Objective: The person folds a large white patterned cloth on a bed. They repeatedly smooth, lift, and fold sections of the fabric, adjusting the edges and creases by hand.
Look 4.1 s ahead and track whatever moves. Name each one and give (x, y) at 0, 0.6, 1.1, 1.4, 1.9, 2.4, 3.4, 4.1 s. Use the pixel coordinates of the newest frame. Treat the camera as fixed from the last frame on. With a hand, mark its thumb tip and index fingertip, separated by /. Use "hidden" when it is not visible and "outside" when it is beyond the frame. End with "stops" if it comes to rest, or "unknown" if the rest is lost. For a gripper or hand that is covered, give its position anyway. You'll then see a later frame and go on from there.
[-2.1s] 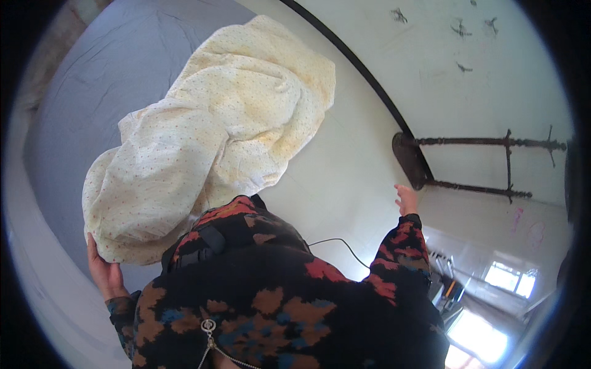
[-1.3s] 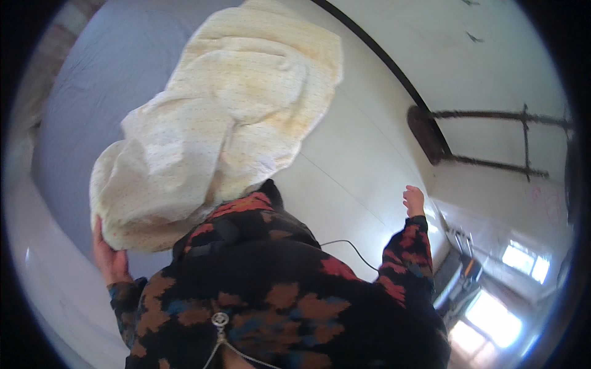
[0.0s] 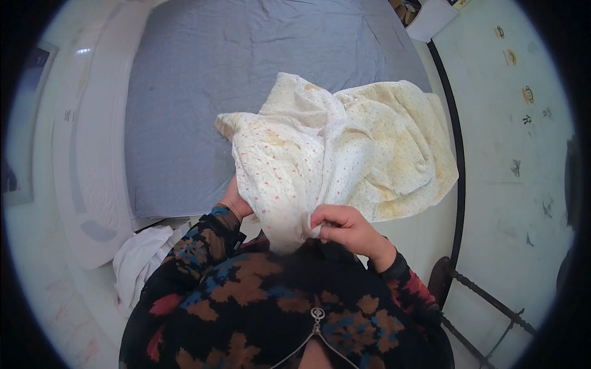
left hand: (259, 161)/(276, 157) (211, 135)/(226, 125) (279, 174)/(291, 168) (263, 167)/(274, 158) (298, 190)/(305, 192) (285, 188)/(284, 196) (276, 208)/(284, 211) (348, 175)/(355, 180)
right hand: (318, 232)/(311, 227) (405, 228)/(406, 228) (324, 199)/(322, 200) (350, 184)/(345, 186) (302, 180)/(308, 165) (352, 158)/(348, 150) (296, 202)/(298, 197) (370, 229)/(377, 239)

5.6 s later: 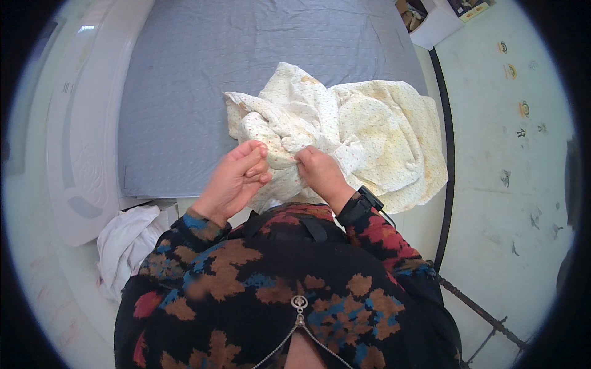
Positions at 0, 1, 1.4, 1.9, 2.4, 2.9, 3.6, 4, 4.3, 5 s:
white patterned cloth: (336, 138) (308, 138) (319, 130) (322, 129) (327, 130) (334, 134) (341, 134) (340, 129) (334, 127) (329, 125)
left hand: (261, 145)/(264, 150) (164, 219)/(168, 227) (179, 213)/(185, 219) (222, 176)/(226, 172) (281, 154)/(294, 138) (283, 143)/(289, 134) (305, 157)/(304, 154) (304, 155)/(298, 157) (304, 157)/(299, 157) (297, 153)/(302, 140)
right hand: (300, 162)/(300, 159) (207, 199)/(201, 198) (268, 147)/(272, 147) (318, 167)/(318, 168) (316, 166)/(309, 168) (368, 219)/(358, 219) (399, 200)/(390, 199) (336, 161)/(336, 156) (305, 166)/(307, 169) (307, 132)/(301, 145)

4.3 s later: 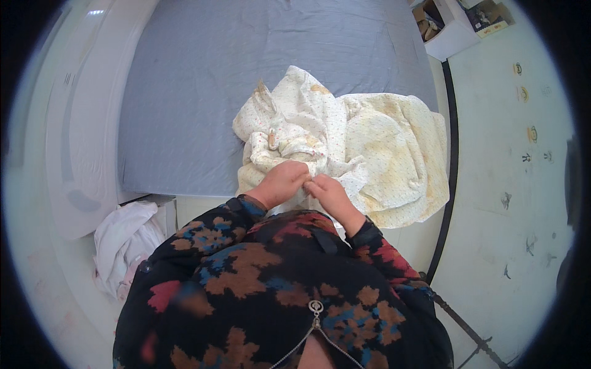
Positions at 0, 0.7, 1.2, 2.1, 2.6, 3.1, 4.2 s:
white patterned cloth: (342, 149) (337, 148) (336, 147) (339, 156) (333, 167) (331, 167) (312, 168)
left hand: (308, 178)/(303, 177) (301, 172)/(308, 159) (302, 179)/(309, 166) (288, 201)/(294, 193) (268, 192)/(267, 191) (269, 201)/(267, 201) (262, 203)/(260, 195)
right hand: (308, 185)/(310, 188) (314, 153)/(307, 165) (312, 177)/(313, 178) (512, 232)/(504, 237) unknown

